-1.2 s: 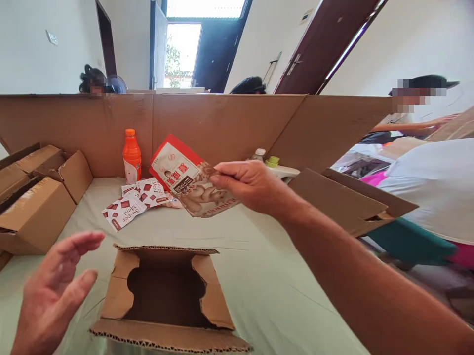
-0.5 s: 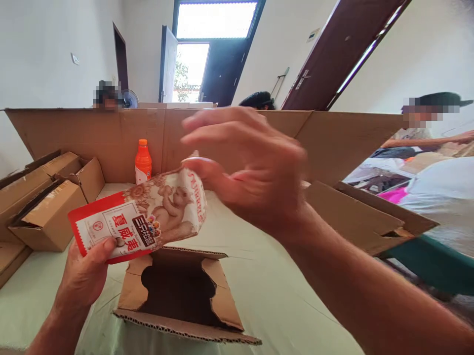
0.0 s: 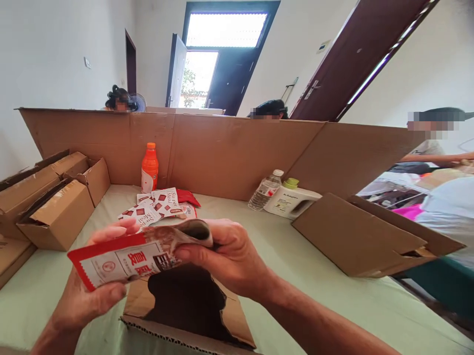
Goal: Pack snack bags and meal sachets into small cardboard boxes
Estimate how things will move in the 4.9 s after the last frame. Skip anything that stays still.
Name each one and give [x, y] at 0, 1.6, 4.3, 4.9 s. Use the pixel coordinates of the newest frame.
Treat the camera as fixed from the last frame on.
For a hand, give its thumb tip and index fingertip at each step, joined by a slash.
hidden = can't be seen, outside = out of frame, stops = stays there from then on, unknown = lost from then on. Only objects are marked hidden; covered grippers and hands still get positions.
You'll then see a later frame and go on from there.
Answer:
red and brown squirrel snack bag: [141, 254] [202, 275] [194, 311] [194, 311]
white Super Meal sachet: [163, 201] [163, 201] [207, 182] [179, 294]
left hand: [120, 281]/[122, 231] outside/[151, 330] unknown
right hand: [169, 252]/[172, 259] [241, 280]/[223, 281] [216, 186]/[218, 189] [208, 292]/[201, 306]

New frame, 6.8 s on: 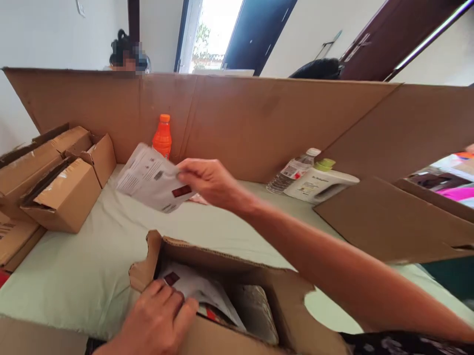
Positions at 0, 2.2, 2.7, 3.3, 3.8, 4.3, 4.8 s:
small cardboard box with notched flaps: [230, 306] [209, 267] [211, 260] [208, 259] [203, 261] [205, 259] [218, 265]
white Super Meal sachet: [153, 178] [197, 273] stops
white Super Meal sachet: [166, 187] [166, 187] [166, 187] [166, 187] [166, 187] [164, 185] [168, 198]
small red snack bag: [191, 175] [191, 175] [194, 171] [192, 163] [197, 177] stops
left hand: [184, 328]/[195, 307] [162, 263]/[172, 246] [157, 245]/[167, 234] [154, 241]/[166, 234] [159, 244]/[164, 240] [172, 266]/[182, 258] [186, 288]/[195, 285]
right hand: [176, 179]/[168, 184] [203, 182]/[196, 176] [205, 169]/[200, 169] [204, 161]/[202, 164] [167, 196]/[169, 189] [160, 200]/[167, 189] [187, 201]/[176, 202]

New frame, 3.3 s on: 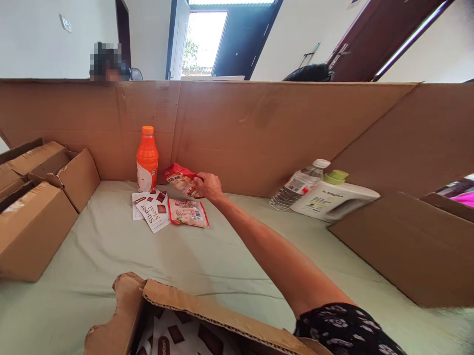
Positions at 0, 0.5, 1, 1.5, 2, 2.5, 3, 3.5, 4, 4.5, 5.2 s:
small cardboard box with notched flaps: [204, 325] [197, 324] [199, 329] outside outside outside outside outside outside outside outside
white Super Meal sachet: [156, 211] [156, 211] [151, 208] [155, 225] [152, 220] [185, 233] outside outside [187, 348] [185, 337] outside
small red snack bag: [183, 180] [189, 197] stops
left hand: [132, 295]/[148, 283] [140, 295]/[148, 289] [153, 342]/[166, 327] outside outside outside outside outside outside outside outside
right hand: [196, 178]/[195, 181] [155, 220]/[158, 211] [147, 225]/[156, 210] [178, 227]/[167, 227] [171, 234]/[161, 224] [206, 237]/[199, 237] outside outside outside/[189, 347] outside/[188, 351] outside

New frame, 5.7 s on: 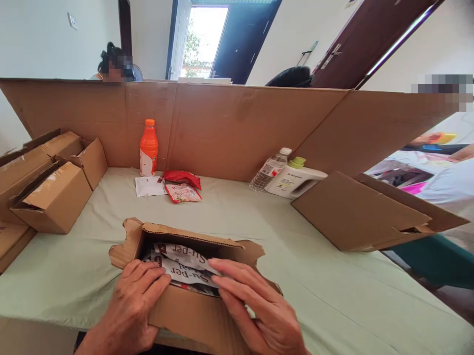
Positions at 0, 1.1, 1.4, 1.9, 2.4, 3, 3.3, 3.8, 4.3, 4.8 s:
small cardboard box with notched flaps: [193, 278] [192, 279] [194, 280] [193, 279] [192, 279] [185, 275] [188, 275] [189, 275] [189, 267] [188, 262]
left hand: [149, 312]/[172, 280] [151, 303]/[175, 275] [151, 303]/[176, 274] [152, 302]/[175, 274] [154, 302]/[175, 277] [151, 302]/[174, 275] [149, 305]/[173, 275] [145, 308]/[175, 274] [141, 308]/[170, 280] [146, 286]/[147, 246]
right hand: [225, 286]/[210, 282] [245, 271]/[244, 252] [241, 273]/[237, 254] [259, 280]/[239, 259] [255, 282]/[236, 263] [245, 271]/[233, 257] [263, 276]/[254, 254] [219, 276]/[205, 261] [213, 221]/[202, 221] [194, 228]/[186, 221]

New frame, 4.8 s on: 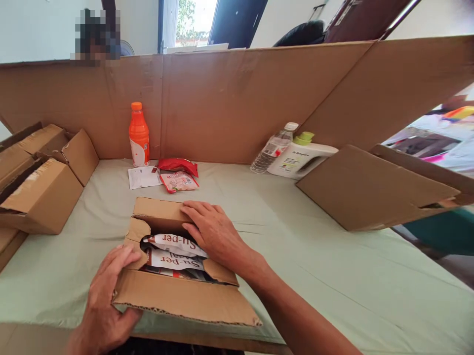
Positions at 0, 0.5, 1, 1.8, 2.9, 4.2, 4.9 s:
small cardboard box with notched flaps: [179, 259] [177, 252] [179, 249] [178, 251] [129, 232] [99, 162] [95, 156]
left hand: [134, 289]/[131, 249] [136, 268]/[126, 233] [135, 258]/[119, 227] [138, 253]/[141, 235] [99, 269]/[97, 246] [102, 171]/[95, 163] [118, 229]/[119, 218]
right hand: [186, 221]/[178, 214] [208, 235]/[201, 226] [198, 238]/[191, 225] [223, 258]/[206, 240] [160, 206]/[153, 198] [126, 213]/[121, 208] [127, 210]/[121, 205]

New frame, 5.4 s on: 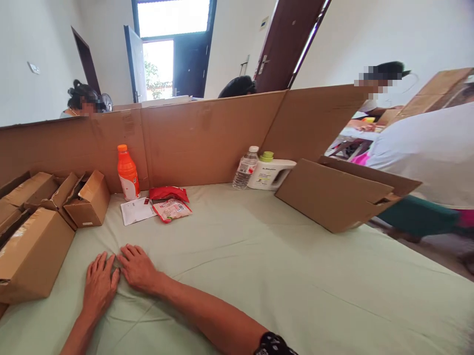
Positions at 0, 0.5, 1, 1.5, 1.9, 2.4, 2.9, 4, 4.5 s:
open brown cardboard box: [341, 194] [341, 194] [341, 194] [341, 194] [341, 194] [341, 194] [332, 199] [187, 285] [187, 285]
left hand: [113, 268]/[114, 258] [134, 291]/[138, 274] [165, 287]/[166, 271] [182, 268]/[177, 253] [181, 269]/[177, 255] [182, 269]/[178, 254] [184, 272]/[179, 257] [139, 331]/[143, 306] unknown
right hand: [120, 272]/[116, 259] [146, 318]/[139, 285] [210, 263]/[201, 254] [265, 188]/[262, 172] [266, 180]/[264, 163] [307, 177]/[313, 159] [314, 194]/[312, 193] [213, 226]/[210, 234] [181, 196]/[177, 196]

